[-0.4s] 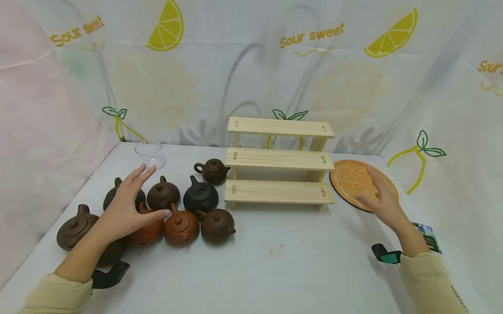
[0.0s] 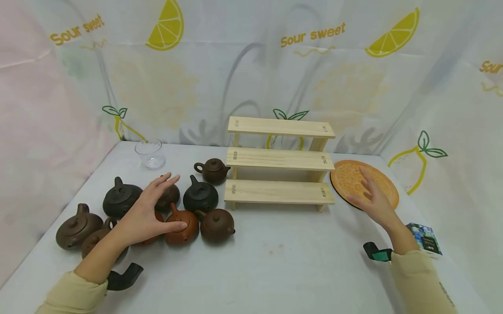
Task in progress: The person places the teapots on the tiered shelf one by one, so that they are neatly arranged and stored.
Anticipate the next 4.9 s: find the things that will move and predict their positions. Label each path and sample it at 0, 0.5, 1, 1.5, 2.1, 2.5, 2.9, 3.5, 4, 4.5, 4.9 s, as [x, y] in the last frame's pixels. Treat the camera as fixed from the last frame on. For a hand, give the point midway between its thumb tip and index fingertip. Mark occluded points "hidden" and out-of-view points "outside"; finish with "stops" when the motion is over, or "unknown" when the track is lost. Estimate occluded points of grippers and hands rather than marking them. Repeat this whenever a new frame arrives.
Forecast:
brown clay teapot: [218, 226] [218, 226] [218, 226] [218, 226] [218, 226] [221, 228] [222, 229] [225, 231] [231, 220] [243, 199] [257, 186]
left hand: [177, 201] [197, 216] [211, 220] [218, 225] [219, 230] [222, 232] [220, 230] [228, 232] [231, 219] [240, 201] [254, 188]
right hand: [350, 181] [340, 177] [327, 180] stops

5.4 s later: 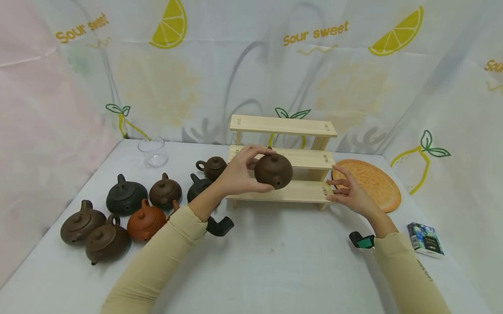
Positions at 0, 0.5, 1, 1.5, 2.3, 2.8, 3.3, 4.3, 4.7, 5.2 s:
brown clay teapot: [273, 171] [284, 154] [299, 132] [309, 123] stops
left hand: [270, 171] [282, 152] [298, 129] [308, 120] [308, 116] [276, 124] [238, 141] [181, 184] [179, 211] [179, 233]

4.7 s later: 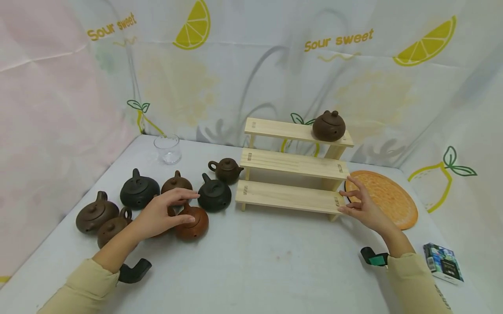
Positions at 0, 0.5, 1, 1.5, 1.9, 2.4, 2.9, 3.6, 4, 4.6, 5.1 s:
red clay teapot: [191, 223] [191, 224] [195, 228] [212, 223] [227, 203] [251, 181] [273, 148] [295, 127] [293, 128] [298, 127] [299, 126]
left hand: [191, 209] [191, 231] [196, 235] [214, 230] [229, 211] [251, 186] [274, 151] [294, 128] [294, 125] [294, 125] [290, 125]

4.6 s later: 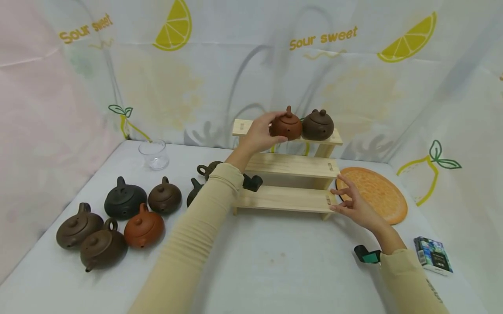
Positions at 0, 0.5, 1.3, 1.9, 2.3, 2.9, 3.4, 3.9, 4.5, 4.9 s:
black clay teapot: [195, 194] [195, 194] [195, 194] [195, 194] [198, 203] [202, 201] [203, 200] [206, 200] [202, 194] [197, 181]
left hand: [282, 125] [278, 126] [221, 159] [206, 185] [204, 196] [207, 199] [210, 197] [211, 197] [208, 192] [204, 179]

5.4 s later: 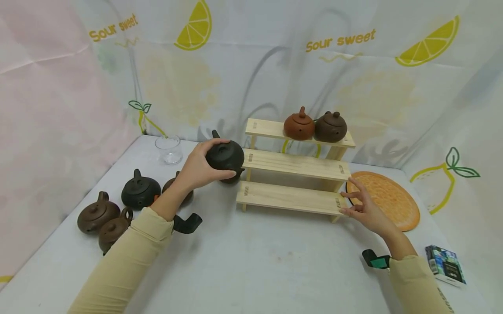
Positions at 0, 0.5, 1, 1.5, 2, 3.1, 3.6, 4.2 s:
black clay teapot: [225, 156] [243, 143] [257, 128] [261, 121] stops
left hand: [227, 156] [246, 144] [260, 129] [265, 121] [266, 118] [247, 118] [230, 126] [221, 149]

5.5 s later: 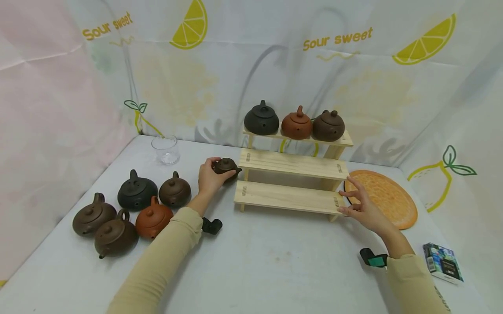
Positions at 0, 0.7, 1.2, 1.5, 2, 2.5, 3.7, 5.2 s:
small dark brown clay teapot: [226, 169] [222, 170] [217, 167] [219, 166] [227, 163] [257, 165] [309, 163] [330, 163]
left hand: [223, 165] [220, 165] [215, 162] [215, 161] [226, 159] [255, 161] [309, 159] [327, 157]

